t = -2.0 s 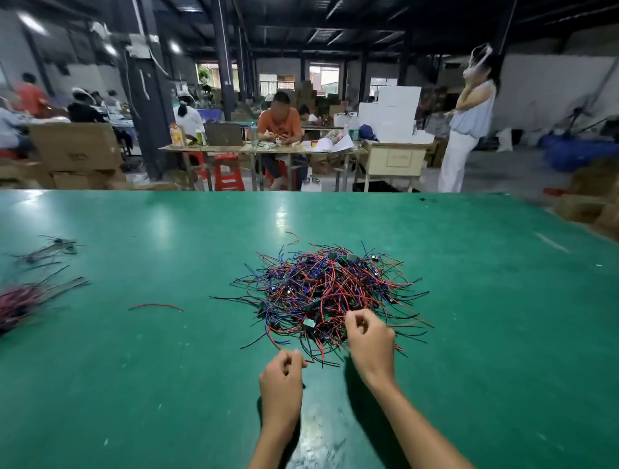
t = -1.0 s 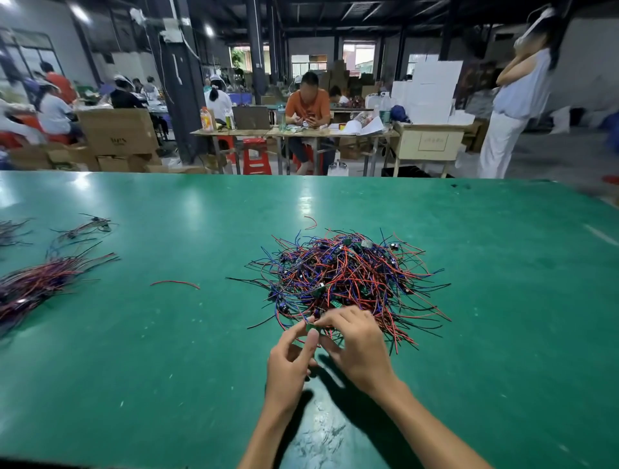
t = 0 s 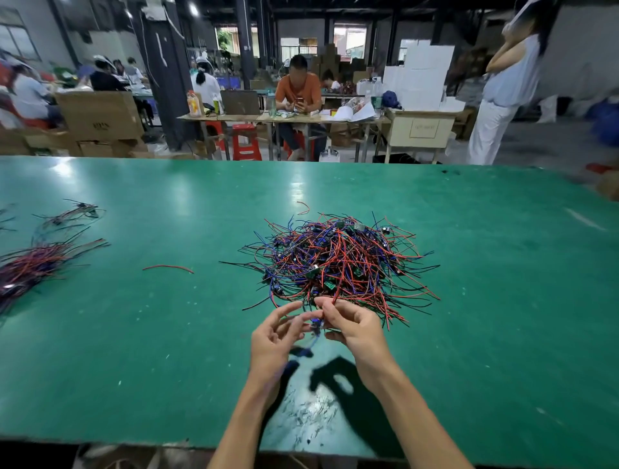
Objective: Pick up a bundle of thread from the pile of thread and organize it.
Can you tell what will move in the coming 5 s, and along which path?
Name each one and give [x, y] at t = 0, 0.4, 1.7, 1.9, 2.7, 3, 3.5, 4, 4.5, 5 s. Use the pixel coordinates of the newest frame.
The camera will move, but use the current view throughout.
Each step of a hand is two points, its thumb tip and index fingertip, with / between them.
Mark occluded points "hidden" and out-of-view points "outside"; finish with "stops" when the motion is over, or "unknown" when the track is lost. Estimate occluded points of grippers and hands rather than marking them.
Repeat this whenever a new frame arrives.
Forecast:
small circuit module with red, blue and black wires: [316, 322] [329, 336] [313, 337] [292, 293] [341, 313] [343, 324] [341, 329] [347, 342] [352, 326] [354, 307]
left hand: [304, 318]/[303, 307] [327, 335]/[325, 318] [327, 320]/[328, 331] [291, 279]/[298, 278] [305, 303]/[321, 309] [345, 325]/[347, 313] [340, 314]/[350, 325] [351, 328]/[359, 339] [339, 336]/[348, 348] [336, 315]/[343, 323]
right hand: [323, 302]/[314, 302] [332, 316]/[331, 312] [372, 277]/[355, 269] [331, 321]/[331, 306] [346, 291]/[340, 283] [341, 300]/[347, 284] [342, 305]/[332, 310] [371, 285]/[356, 284] [359, 290]/[359, 313] [373, 285]/[371, 284]

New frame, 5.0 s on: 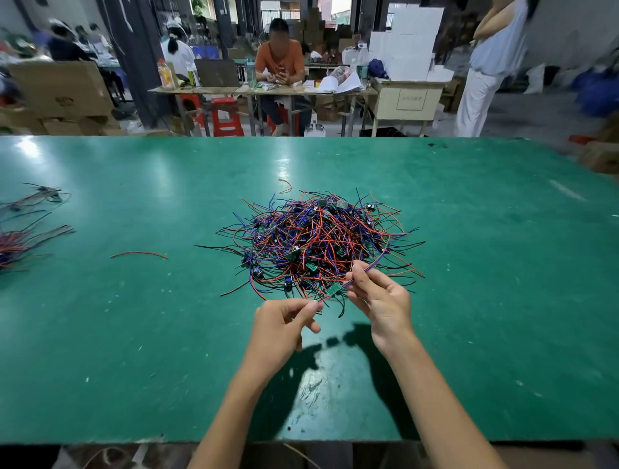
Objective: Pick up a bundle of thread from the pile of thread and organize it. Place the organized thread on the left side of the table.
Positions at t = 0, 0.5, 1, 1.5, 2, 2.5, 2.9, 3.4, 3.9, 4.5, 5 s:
small circuit module with red, blue and black wires: [335, 289] [346, 287] [418, 263] [486, 267] stops
small circuit module with red, blue and black wires: hidden hidden hidden hidden hidden hidden [335, 268] [337, 269] [330, 281] [274, 251] [167, 260]
left hand: [315, 299]/[322, 307] [333, 307]/[335, 308] [333, 307]/[343, 318] [268, 280]/[281, 280] [263, 285]/[274, 281] [270, 282]/[282, 276] [294, 259]/[319, 275] [315, 281]/[329, 295] [304, 287]/[313, 296] [266, 260]/[266, 252] [233, 262]/[226, 260]
right hand: [354, 266]/[352, 265] [369, 263]/[365, 257] [421, 221]/[419, 224] [447, 236]/[465, 234] [385, 225]/[392, 231] [396, 214]/[395, 228] [328, 270]/[327, 273] [342, 270]/[319, 281] [356, 280]/[347, 276] [323, 262]/[322, 248] [326, 306]/[321, 297]

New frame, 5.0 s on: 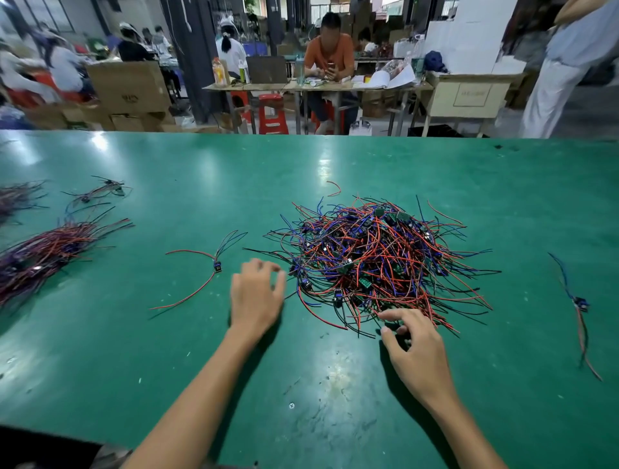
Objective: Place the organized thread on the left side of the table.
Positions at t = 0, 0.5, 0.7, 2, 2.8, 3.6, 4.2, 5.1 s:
small circuit module with red, blue and black wires: [218, 266] [218, 266] [218, 266] [218, 266] [218, 266] [195, 275] [204, 290] [204, 290]
small circuit module with red, blue and black wires: [305, 284] [310, 289] [353, 282] [383, 331] [224, 272] [200, 263] stops
small circuit module with red, blue and black wires: hidden hidden hidden hidden hidden hidden [336, 312] [376, 314]
left hand: [282, 271]/[275, 268] [327, 284]/[323, 286] [358, 286]/[358, 286] [379, 308]/[386, 307] [313, 290]/[315, 273] [234, 267]/[218, 260] [350, 300]/[348, 322] [372, 316]/[362, 303]
right hand: [382, 330]/[377, 320] [388, 330]/[380, 326] [390, 316]/[382, 311] [380, 339]/[380, 316] [404, 359]/[406, 360] [385, 348]/[378, 336] [380, 332]/[370, 329] [378, 334]/[377, 311]

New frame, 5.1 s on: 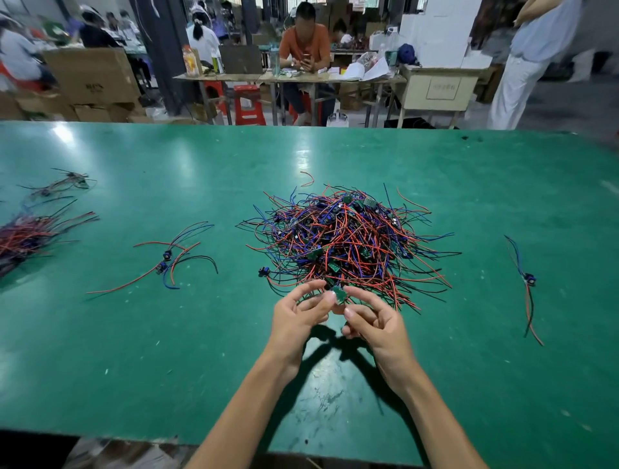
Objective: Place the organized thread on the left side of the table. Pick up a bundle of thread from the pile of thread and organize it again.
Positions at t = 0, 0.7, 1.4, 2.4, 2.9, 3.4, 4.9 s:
small circuit module with red, blue and black wires: [339, 293] [269, 229] [183, 228] [169, 255] stops
small circuit module with red, blue and black wires: hidden [309, 313] [309, 313] [340, 309] [357, 307] [232, 231] hidden
small circuit module with red, blue and black wires: [264, 273] [264, 273] [264, 273] [264, 273] [264, 273] [264, 273] [184, 248]
left hand: [336, 296]/[328, 285] [287, 220]/[285, 208] [204, 224]/[213, 210] [258, 276]/[265, 266] [334, 297]/[338, 302] [213, 235]/[217, 237] [192, 253]/[191, 242]
right hand: [343, 313]/[342, 292] [348, 310]/[335, 303] [341, 318]/[330, 312] [307, 335]/[309, 310] [369, 306]/[372, 287] [370, 311]/[372, 288] [343, 322]/[347, 296]

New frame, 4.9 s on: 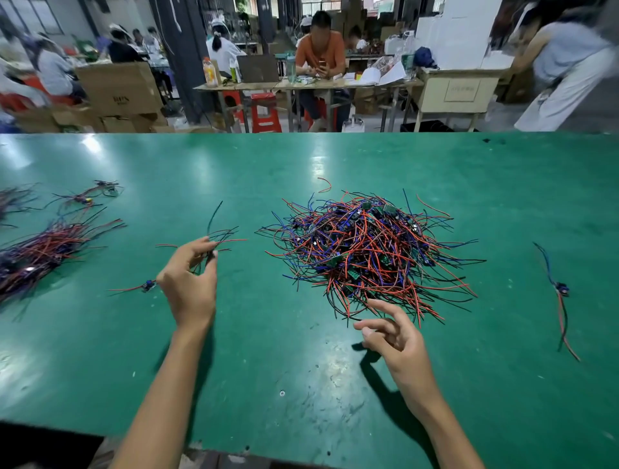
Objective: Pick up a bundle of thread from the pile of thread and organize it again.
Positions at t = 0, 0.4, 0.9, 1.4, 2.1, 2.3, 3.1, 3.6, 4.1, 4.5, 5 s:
small circuit module with red, blue and black wires: [208, 255] [218, 271] [230, 290] stops
small circuit module with red, blue and black wires: hidden hidden hidden [345, 317] [335, 266] [347, 261] [217, 279] [204, 274] stops
small circuit module with red, blue and black wires: hidden hidden hidden hidden hidden hidden hidden [379, 306] [392, 323] [389, 309] [238, 252]
small circuit module with red, blue and black wires: hidden hidden hidden [351, 317] [362, 311] [357, 314] stops
left hand: [215, 259]/[214, 249] [284, 267]/[275, 264] [327, 280]/[326, 286] [353, 323]/[342, 343] [340, 256]/[337, 261] [353, 259]/[348, 260] [232, 276]/[216, 270] [371, 312]/[372, 305] [384, 316]/[389, 305] [379, 316]/[387, 315] [235, 259]/[241, 261]
right hand: [364, 331]/[368, 304] [364, 330]/[364, 312] [366, 326]/[357, 319] [368, 323]/[362, 332] [375, 316]/[376, 313] [379, 316]/[385, 310] [387, 317]/[380, 318] [401, 316]/[395, 311] [426, 313]/[417, 311] [431, 315]/[423, 309] [397, 318]/[392, 310]

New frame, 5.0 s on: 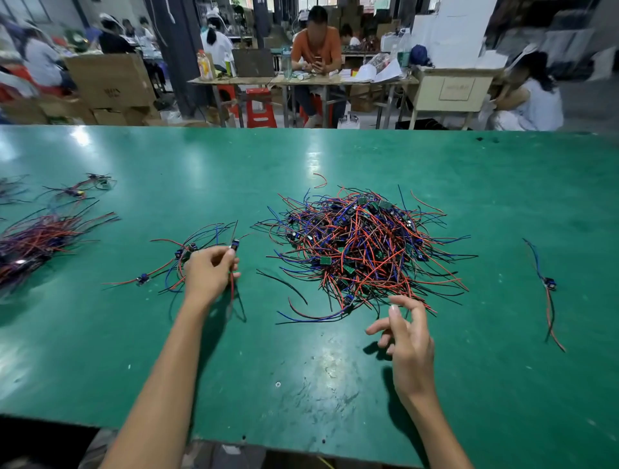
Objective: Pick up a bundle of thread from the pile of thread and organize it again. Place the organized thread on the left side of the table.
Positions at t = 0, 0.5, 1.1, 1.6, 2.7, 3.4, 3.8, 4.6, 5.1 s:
small circuit module with red, blue and black wires: [234, 246] [198, 259] stops
small circuit module with red, blue and black wires: [348, 308] [348, 308] [373, 320] [249, 244] [211, 261] stops
loose black wire: [285, 283] [285, 283] [285, 283] [285, 283] [274, 276] [233, 275] stops
small circuit module with red, blue and black wires: hidden hidden hidden hidden hidden hidden [314, 287] [325, 306] [306, 284]
small circuit module with red, blue and black wires: hidden hidden hidden hidden hidden hidden hidden [355, 324] [384, 295]
left hand: [231, 253]/[236, 255] [352, 316]/[343, 307] [362, 331]/[364, 328] [244, 262]/[246, 261] [273, 285]/[273, 277] [306, 280]/[304, 269] [320, 288]/[322, 291] [347, 290]/[352, 304] [362, 270]/[369, 314]
right hand: [392, 310]/[387, 303] [366, 323]/[369, 314] [380, 312]/[370, 307] [379, 311]/[370, 308] [370, 321]/[363, 322] [369, 324]/[363, 322] [369, 323]/[363, 323] [367, 316]/[360, 307] [387, 312]/[387, 306]

